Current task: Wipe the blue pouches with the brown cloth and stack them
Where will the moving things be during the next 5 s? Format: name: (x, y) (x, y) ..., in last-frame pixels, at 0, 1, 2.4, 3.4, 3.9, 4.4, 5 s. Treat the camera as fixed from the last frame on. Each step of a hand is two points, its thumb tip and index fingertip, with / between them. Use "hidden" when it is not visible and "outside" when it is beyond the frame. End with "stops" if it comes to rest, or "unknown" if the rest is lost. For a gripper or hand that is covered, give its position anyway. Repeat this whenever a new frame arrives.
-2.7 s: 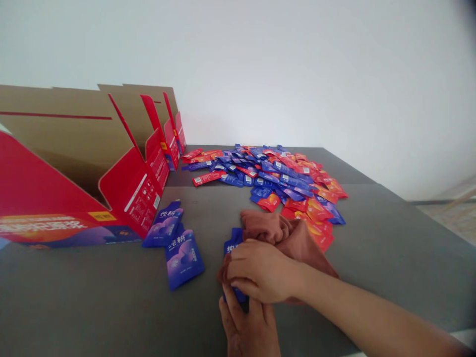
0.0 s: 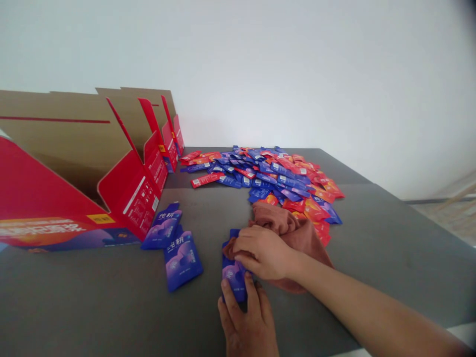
right hand: (238, 260)/(236, 261) (236, 278)/(233, 279) (235, 277)/(230, 278) (240, 248)/(238, 250) (235, 268)/(233, 269) (237, 273)/(235, 273) (239, 258)/(237, 259)

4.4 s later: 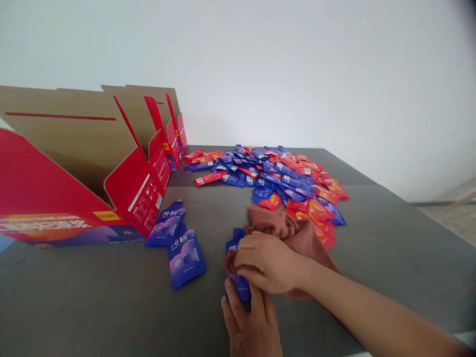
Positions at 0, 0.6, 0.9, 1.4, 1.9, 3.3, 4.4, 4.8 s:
right hand: (239, 272)/(238, 272) (241, 257)/(239, 258) (239, 265)/(236, 265) (240, 270)/(237, 271) (243, 247)/(241, 248) (245, 249)/(239, 251) (241, 260)/(236, 264) (241, 277)/(235, 279)

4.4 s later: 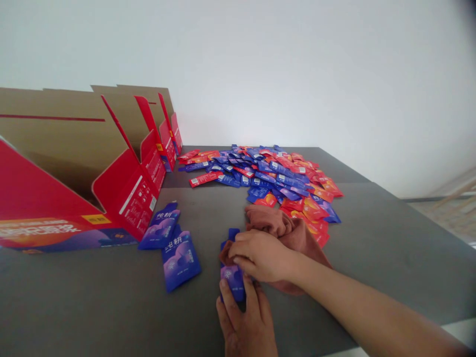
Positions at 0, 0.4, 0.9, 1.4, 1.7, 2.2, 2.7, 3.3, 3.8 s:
right hand: (236, 261)/(232, 264) (237, 277)/(231, 280) (239, 248)/(236, 251) (237, 258)/(233, 262) (237, 262)/(233, 265) (239, 247)/(236, 250) (236, 261)/(232, 264) (236, 270)/(231, 273) (239, 253)/(234, 255)

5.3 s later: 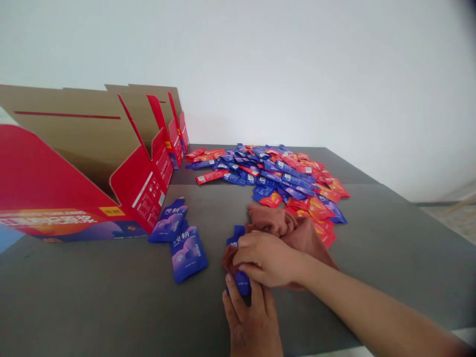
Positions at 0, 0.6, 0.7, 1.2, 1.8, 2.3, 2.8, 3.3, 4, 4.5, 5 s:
brown cloth: (291, 234) (295, 228) (290, 232) (296, 227) (296, 227) (292, 230) (289, 235) (296, 227) (295, 227) (298, 225) (290, 232)
right hand: (241, 266)/(236, 268) (244, 253)/(239, 257) (242, 265)/(238, 268) (246, 241)/(242, 244) (247, 240)/(244, 244) (243, 255)/(239, 257) (243, 269)/(239, 274) (247, 248)/(243, 252) (246, 251)/(242, 255) (248, 235)/(246, 240) (241, 260)/(238, 262)

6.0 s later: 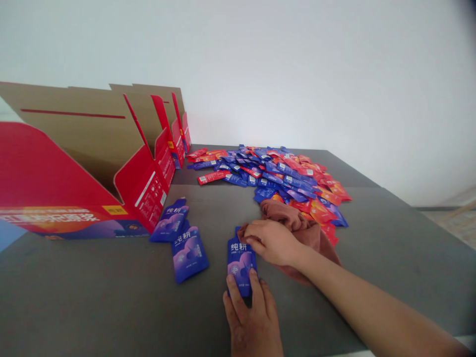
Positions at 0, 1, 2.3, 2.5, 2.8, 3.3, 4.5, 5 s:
brown cloth: (300, 229) (289, 238) (291, 237) (293, 233) (298, 229) (299, 229) (295, 229) (290, 236)
right hand: (250, 240)/(246, 244) (244, 274)/(239, 278) (244, 270)/(240, 273) (243, 256)/(240, 260) (247, 242)/(244, 245) (244, 241)/(241, 243) (243, 249)/(241, 252) (241, 269)/(238, 272)

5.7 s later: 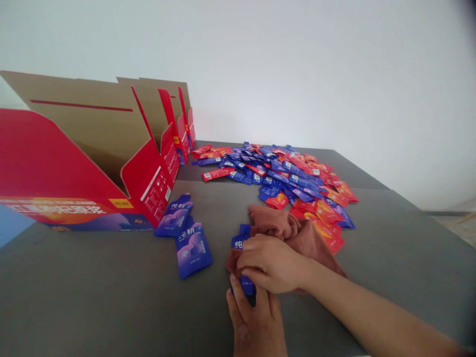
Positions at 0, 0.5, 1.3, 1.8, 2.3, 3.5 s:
brown cloth: (295, 236) (303, 229) (302, 229) (303, 229) (294, 235) (296, 237)
right hand: (245, 268)/(242, 271) (251, 240)/(248, 244) (250, 245)/(247, 248) (251, 240)/(248, 243) (245, 264)/(242, 267) (246, 268)/(244, 270)

